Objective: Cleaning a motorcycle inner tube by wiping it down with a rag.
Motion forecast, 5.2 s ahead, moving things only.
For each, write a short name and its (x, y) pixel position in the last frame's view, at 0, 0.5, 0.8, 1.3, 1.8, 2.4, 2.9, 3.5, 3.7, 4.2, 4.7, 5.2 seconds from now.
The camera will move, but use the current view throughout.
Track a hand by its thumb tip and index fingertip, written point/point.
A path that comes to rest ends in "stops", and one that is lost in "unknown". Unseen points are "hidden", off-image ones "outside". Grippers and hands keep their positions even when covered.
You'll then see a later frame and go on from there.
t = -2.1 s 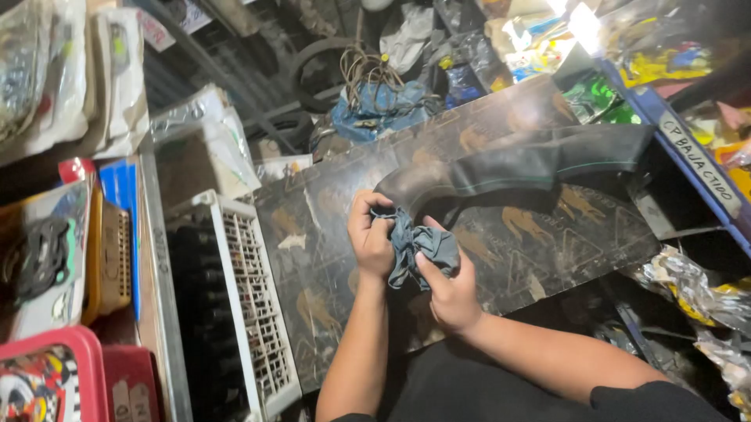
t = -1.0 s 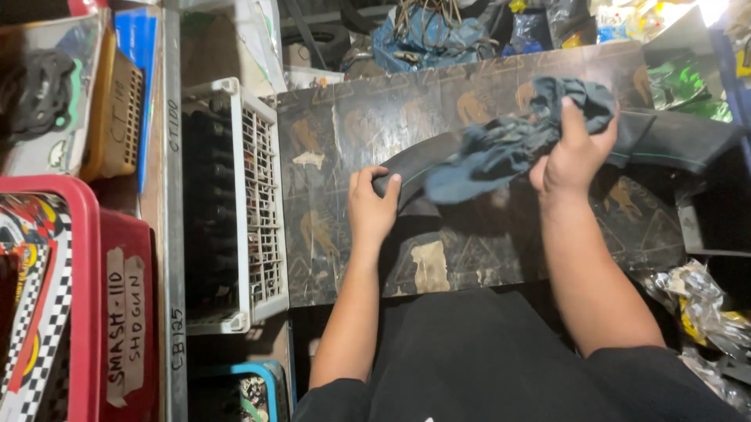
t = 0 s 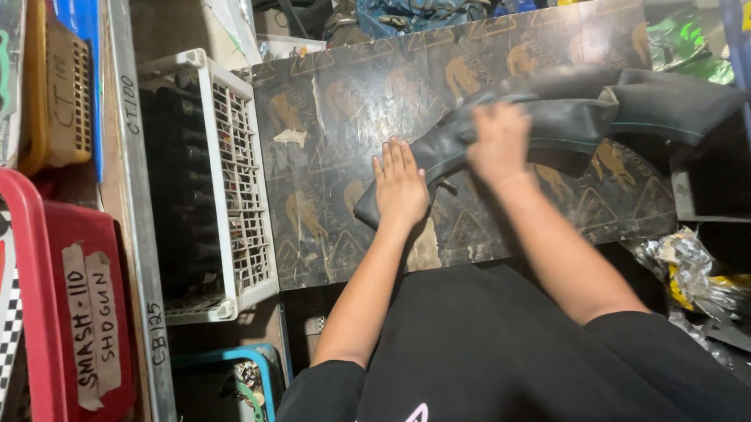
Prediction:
black rubber inner tube: (543, 117) (546, 116) (548, 111) (557, 106) (550, 108) (563, 108) (567, 101) (543, 114) (546, 112) (552, 111) (545, 116) (551, 112)
blue-grey rag: (487, 111) (461, 125) (478, 111) (485, 113) (479, 113) (506, 114) (525, 109) (459, 126) (477, 113) (504, 99) (465, 116) (498, 97)
left hand: (422, 173)/(402, 144) (421, 171)/(402, 144) (427, 170)/(402, 144) (428, 169)/(419, 141) (428, 166)/(418, 140) (427, 169)/(413, 141) (427, 166)/(412, 139) (428, 169)/(414, 141) (426, 171)/(413, 143) (429, 170)/(412, 142) (431, 170)/(408, 142) (416, 174)/(418, 169)
right hand: (483, 141)/(474, 112) (466, 152)/(459, 116) (484, 140)/(471, 115) (487, 132)/(476, 104) (478, 138)/(471, 111) (504, 159)/(495, 117) (531, 136)/(519, 96) (446, 168)/(440, 134) (486, 135)/(472, 114) (517, 114)/(510, 93) (462, 151)/(443, 131) (496, 121)/(490, 93)

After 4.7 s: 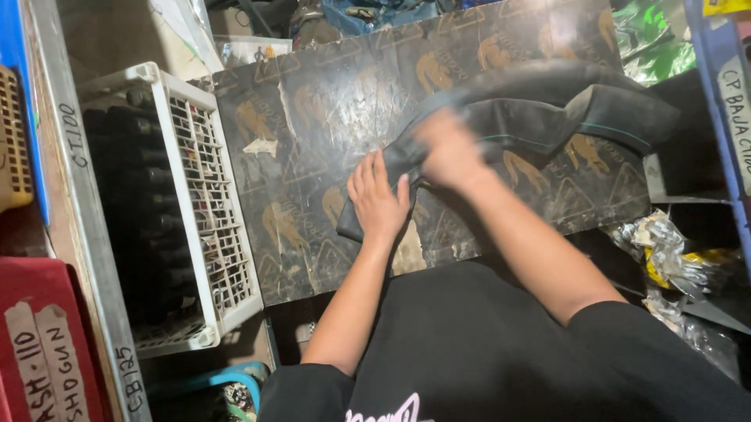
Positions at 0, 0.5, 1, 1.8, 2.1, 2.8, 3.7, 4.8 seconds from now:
black rubber inner tube: (516, 117) (522, 115) (503, 111) (506, 108) (516, 110) (525, 105) (516, 112) (538, 118)
blue-grey rag: (437, 120) (468, 99) (405, 165) (404, 174) (435, 124) (453, 100) (447, 126) (471, 139)
left hand: (406, 177)/(381, 151) (392, 184)/(393, 179) (387, 177)/(393, 187) (386, 183)/(389, 190) (392, 180)/(397, 189) (391, 180)/(395, 188) (394, 179)/(398, 190) (406, 180)/(379, 152)
right hand: (436, 156)/(415, 136) (468, 124)/(460, 95) (427, 180)/(393, 171) (434, 178)/(393, 168) (452, 132)/(435, 120) (467, 114)/(453, 89) (437, 148)/(416, 133) (494, 123)/(466, 100)

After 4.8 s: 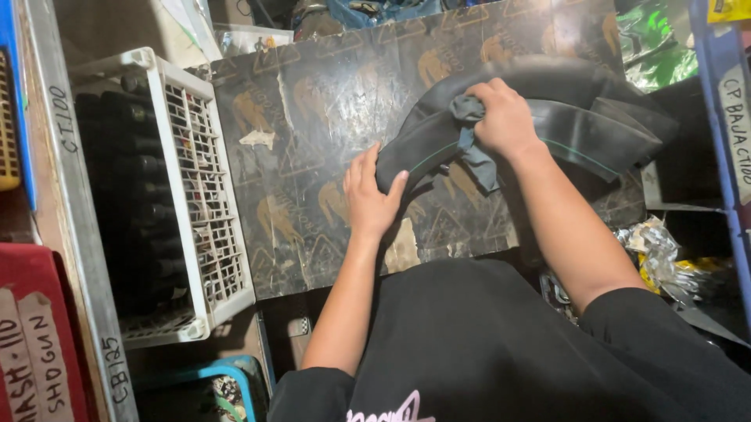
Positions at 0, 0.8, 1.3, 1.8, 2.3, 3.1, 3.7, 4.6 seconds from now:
blue-grey rag: (472, 135) (492, 111) (442, 117) (427, 127) (427, 135) (468, 146) (446, 133) (438, 166)
left hand: (406, 174)/(379, 145) (432, 160)/(410, 120) (428, 163)/(414, 126) (426, 168)/(412, 138) (424, 169)/(406, 137) (416, 184)/(398, 164) (412, 181)/(402, 161) (419, 173)/(416, 142)
right hand: (496, 120)/(468, 96) (486, 120)/(496, 94) (452, 139)/(445, 115) (443, 139)/(422, 128) (443, 153)/(426, 144) (458, 134)/(468, 109) (446, 127)/(443, 121) (448, 173)/(431, 151)

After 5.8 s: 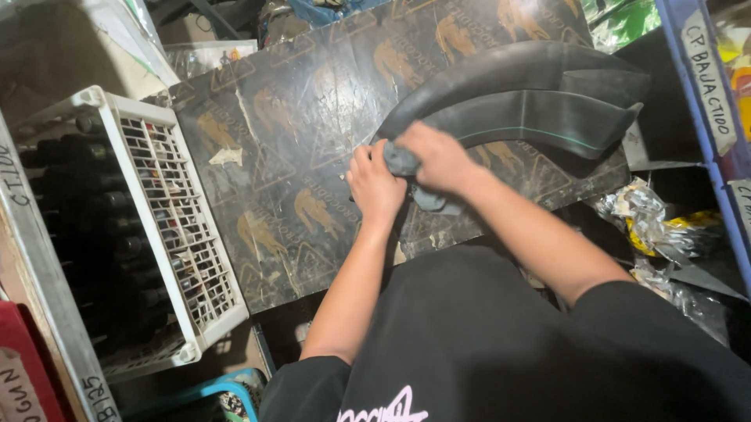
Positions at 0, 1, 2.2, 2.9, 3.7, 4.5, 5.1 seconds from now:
black rubber inner tube: (510, 108) (501, 104) (507, 106) (493, 107) (506, 102) (513, 109) (508, 120)
blue-grey rag: (408, 168) (408, 113) (440, 84) (436, 93) (421, 107) (434, 162) (441, 174)
left hand: (389, 172)/(384, 144) (400, 163)/(382, 145) (394, 161)/(375, 144) (397, 160)/(378, 142) (395, 160)/(379, 149) (402, 163)/(403, 170) (382, 150)/(393, 152)
right hand: (426, 163)/(398, 144) (430, 117)/(403, 96) (450, 99)/(439, 66) (427, 117)/(417, 94) (436, 110)/(424, 97) (467, 167)/(457, 157) (454, 178)/(460, 167)

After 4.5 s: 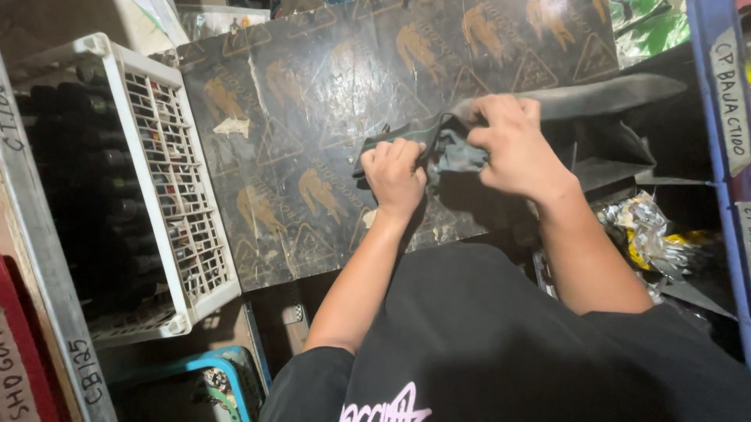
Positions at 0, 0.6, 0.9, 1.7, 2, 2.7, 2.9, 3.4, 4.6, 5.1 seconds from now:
black rubber inner tube: (546, 105) (539, 116) (522, 129) (538, 143) (530, 149) (523, 142) (525, 141) (522, 138) stops
blue-grey rag: (455, 152) (461, 165) (448, 171) (445, 166) (429, 186) (429, 177) (413, 172) (409, 166) (406, 156) (366, 149)
left hand: (421, 150)/(421, 157) (401, 134)/(412, 138) (387, 167)/(395, 150) (418, 165)/(391, 143) (411, 191)/(388, 143) (420, 188)/(386, 140) (402, 186)/(386, 142) (402, 186)/(383, 143) (416, 196)/(385, 144) (422, 190)/(397, 179)
right hand: (489, 160)/(480, 150) (475, 171)/(482, 160) (463, 183)/(463, 158) (459, 154)/(476, 134) (438, 194)/(444, 160) (443, 168)/(441, 164) (425, 169)/(414, 160) (419, 156)/(411, 145) (430, 142)/(419, 132) (385, 141)/(369, 127)

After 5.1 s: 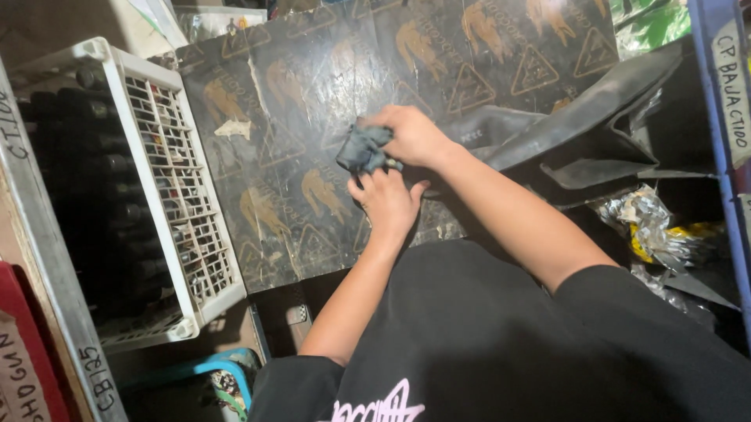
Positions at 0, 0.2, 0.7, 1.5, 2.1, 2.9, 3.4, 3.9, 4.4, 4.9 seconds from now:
black rubber inner tube: (522, 134) (522, 131) (524, 134) (527, 134) (539, 132) (520, 133) stops
blue-grey rag: (368, 148) (393, 145) (413, 158) (411, 167) (420, 140) (355, 145) (355, 138) (373, 141) (464, 170) (460, 153)
left hand: (425, 188)/(399, 177) (424, 187)/(399, 172) (423, 190)/(396, 173) (409, 198)/(393, 177) (419, 187)/(389, 153) (415, 189)/(394, 179) (415, 189)/(397, 185) (410, 194)/(398, 178) (414, 190)/(390, 158) (419, 190)/(413, 138)
right hand: (387, 139)/(371, 125) (421, 137)/(424, 131) (445, 145)/(441, 142) (443, 169)/(441, 168) (457, 145)/(455, 138) (375, 148)/(368, 139) (383, 149)/(372, 143) (405, 159)/(401, 146) (502, 178)/(490, 163) (498, 168)/(501, 154)

